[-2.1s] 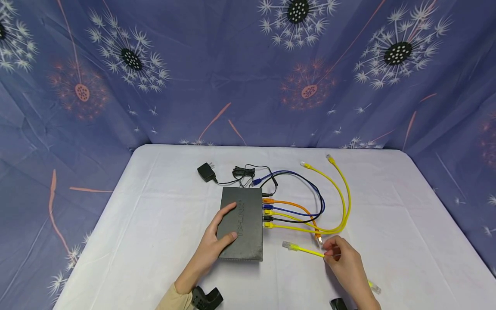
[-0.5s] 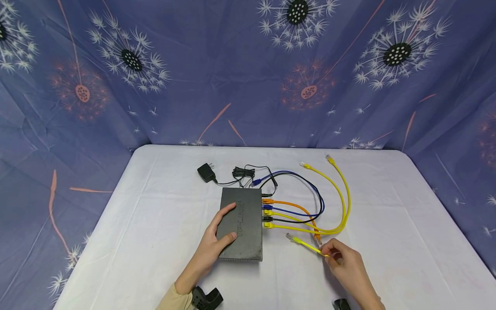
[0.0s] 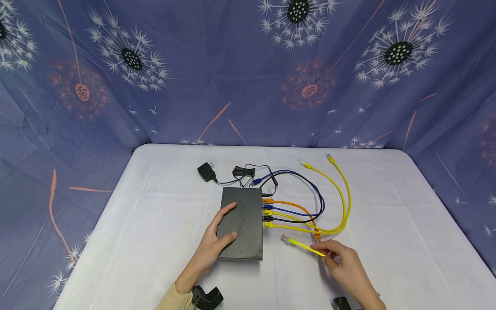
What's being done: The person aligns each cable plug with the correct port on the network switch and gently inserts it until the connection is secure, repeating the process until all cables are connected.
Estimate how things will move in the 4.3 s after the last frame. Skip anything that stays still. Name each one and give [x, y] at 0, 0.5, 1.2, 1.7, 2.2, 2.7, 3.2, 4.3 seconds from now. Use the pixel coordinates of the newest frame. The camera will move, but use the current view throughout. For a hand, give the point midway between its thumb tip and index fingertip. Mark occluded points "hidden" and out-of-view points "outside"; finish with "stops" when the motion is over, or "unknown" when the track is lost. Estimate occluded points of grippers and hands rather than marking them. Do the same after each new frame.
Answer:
short yellow ethernet cable: [325, 256] [324, 252] [322, 240] [320, 240] [316, 238] [312, 236] [308, 237] [329, 239]
right hand: [323, 254] [318, 250] [316, 240] [310, 236] [303, 238] [298, 236] [293, 228] [290, 236]

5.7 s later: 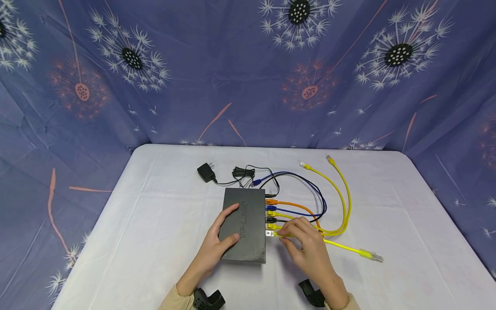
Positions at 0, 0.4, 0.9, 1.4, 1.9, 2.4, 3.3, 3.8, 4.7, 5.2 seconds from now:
dark gray network switch: [244, 225] [244, 225] [245, 224] [246, 224] [250, 224] [249, 224] [251, 224] [251, 226] [254, 235] [256, 238]
right hand: [284, 238] [282, 238] [282, 236] [282, 235] [286, 235] [287, 231] [268, 242] [269, 245] [273, 252] [274, 252]

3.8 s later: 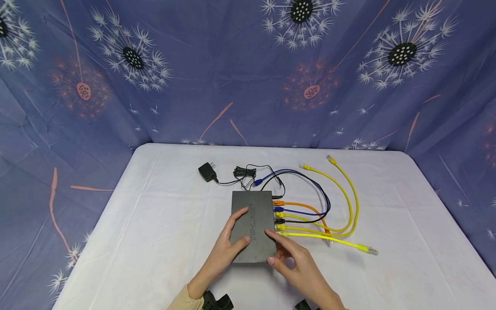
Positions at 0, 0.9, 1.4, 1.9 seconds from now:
dark gray network switch: [253, 226] [256, 236] stops

